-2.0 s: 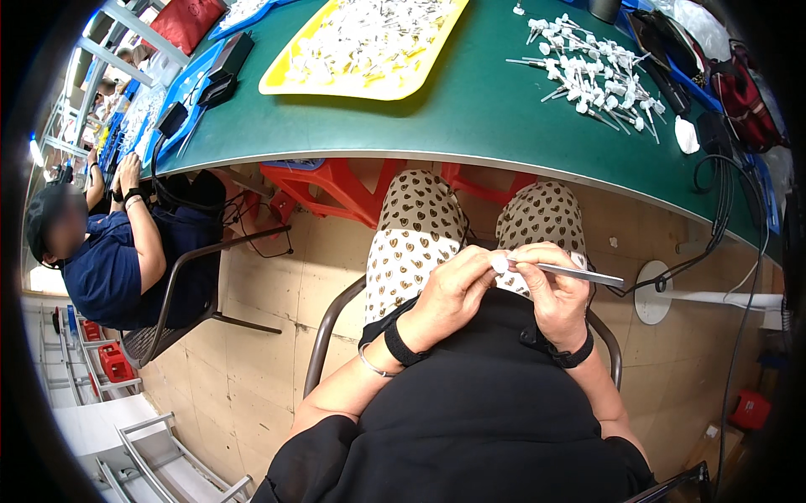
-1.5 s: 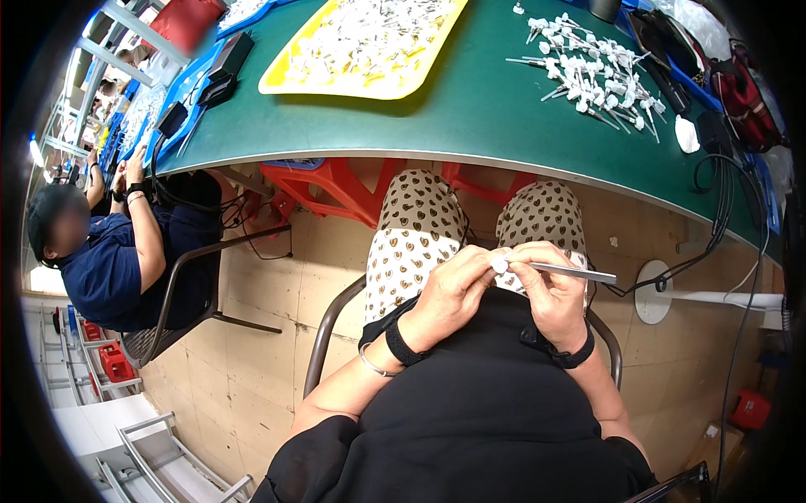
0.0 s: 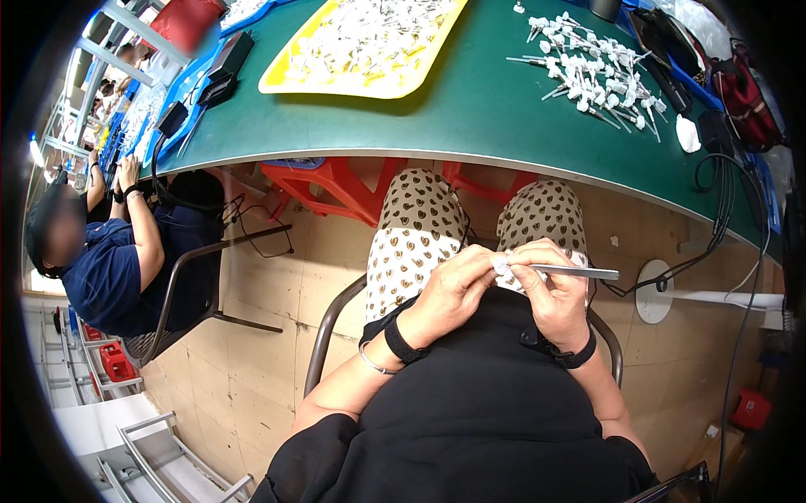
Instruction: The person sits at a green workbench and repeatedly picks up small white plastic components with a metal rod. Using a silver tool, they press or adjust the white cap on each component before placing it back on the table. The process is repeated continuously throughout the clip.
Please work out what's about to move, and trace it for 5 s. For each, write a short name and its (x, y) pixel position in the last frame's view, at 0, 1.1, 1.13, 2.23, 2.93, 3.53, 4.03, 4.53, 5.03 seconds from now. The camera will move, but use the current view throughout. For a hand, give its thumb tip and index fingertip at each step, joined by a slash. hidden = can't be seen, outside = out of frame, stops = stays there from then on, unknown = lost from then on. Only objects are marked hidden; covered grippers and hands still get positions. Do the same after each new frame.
silver metal tweezers: (564, 270) (569, 248) (569, 248) (595, 248) (570, 262) (576, 252) (583, 245) (593, 243) (596, 243)
white capped component with rod: (500, 265) (496, 254) (496, 254) (507, 225) (506, 248) (502, 231) hidden hidden hidden
left hand: (494, 275)/(508, 260) (486, 262)/(493, 245) (486, 262)/(493, 245) (504, 238)/(514, 221) (503, 257)/(516, 245) (501, 231)/(513, 222) (420, 42)/(397, 7) (551, 97)/(558, 88) (555, 58)/(553, 53)
right hand: (513, 268)/(513, 261) (532, 247)/(530, 237) (531, 247)/(529, 238) (560, 239)/(559, 226) (522, 256)/(527, 239) (537, 249)/(539, 233) (547, 241)/(548, 228) (560, 236)/(561, 227) (562, 234)/(563, 226)

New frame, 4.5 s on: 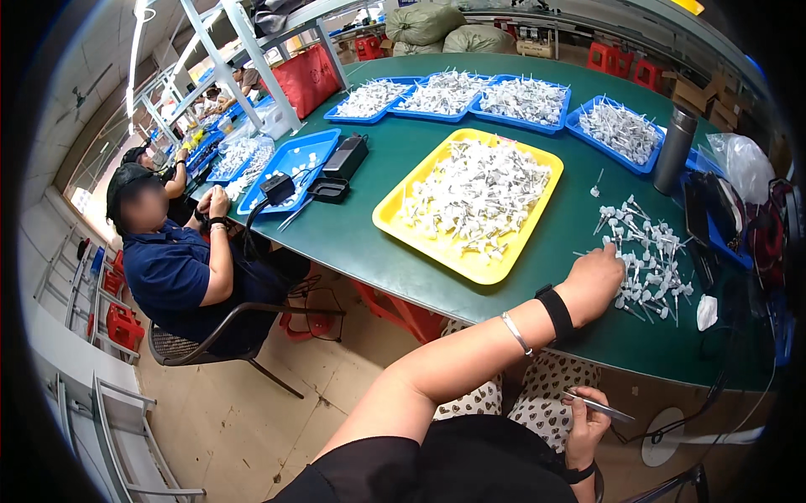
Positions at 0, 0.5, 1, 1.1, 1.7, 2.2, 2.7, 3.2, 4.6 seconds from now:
silver metal tweezers: (600, 406) (602, 407) (612, 406) (610, 406) (579, 405) stops
white capped component with rod: hidden hidden (562, 347) (549, 365) (536, 392) stops
left hand: (600, 283)/(608, 275) (612, 250)/(611, 244) (554, 363)/(560, 362) (542, 378)/(546, 377) (530, 400)/(535, 392) stops
right hand: (575, 398)/(578, 391) (577, 397)/(580, 391) (593, 398)/(593, 389) (590, 398)/(591, 387) (548, 400)/(551, 387) (544, 394)/(545, 387) stops

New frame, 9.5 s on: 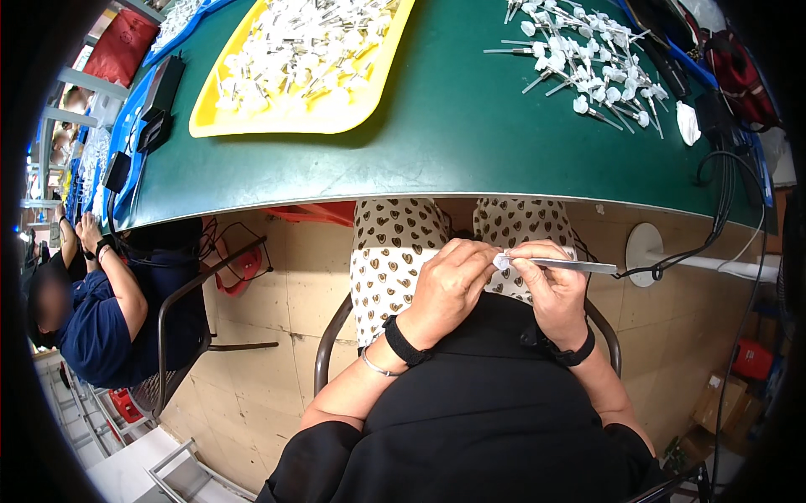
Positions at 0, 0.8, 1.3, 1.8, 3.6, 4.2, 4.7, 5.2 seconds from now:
silver metal tweezers: (563, 264) (565, 262) (563, 263) (567, 267) (552, 266) (570, 256) (570, 255) (574, 251)
right hand: (517, 262)/(513, 254) (519, 260)/(515, 254) (517, 260)/(513, 255) (521, 264)/(520, 252) (510, 264)/(505, 259) (529, 258)/(527, 244) (532, 258)/(529, 242) (535, 252)/(532, 237)

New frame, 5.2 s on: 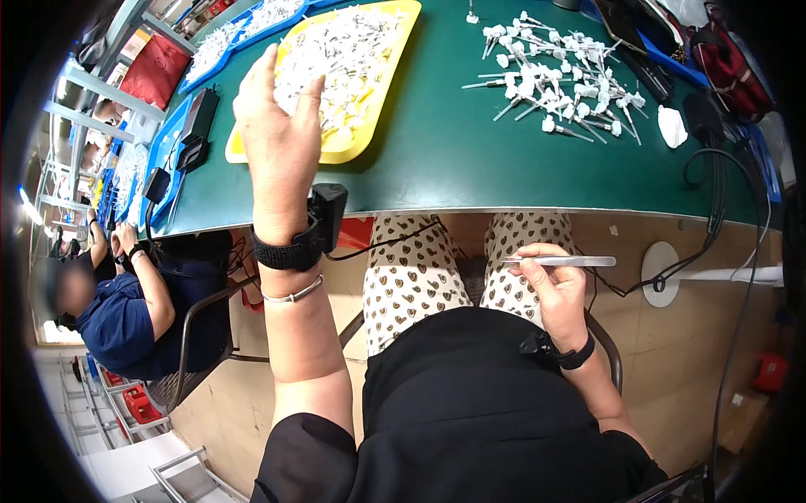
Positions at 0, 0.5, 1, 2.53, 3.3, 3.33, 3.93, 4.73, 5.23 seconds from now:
silver metal tweezers: (560, 262) (567, 258) (573, 252) (561, 256) (575, 269) (573, 271) (547, 277) stops
white capped component with rod: (472, 15) (472, 15) (472, 15) hidden (478, 266) (481, 271) (488, 282) stops
pile of white capped components: (558, 78) (576, 81) (577, 92) (534, 91) stops
left hand: (329, 77)/(299, 51) (603, 99)/(589, 49) (606, 93)/(595, 48) (448, 21)/(445, 16) (484, 280)/(488, 268) (484, 285)/(488, 276) (485, 289)/(486, 278) unknown
right hand: (523, 263)/(521, 250) (527, 258)/(525, 247) (535, 249)/(530, 240) (523, 259)/(520, 251) (538, 271)/(531, 254) (537, 273)/(530, 256) (500, 282)/(497, 270) (502, 277)/(499, 270) (504, 276)/(499, 270)

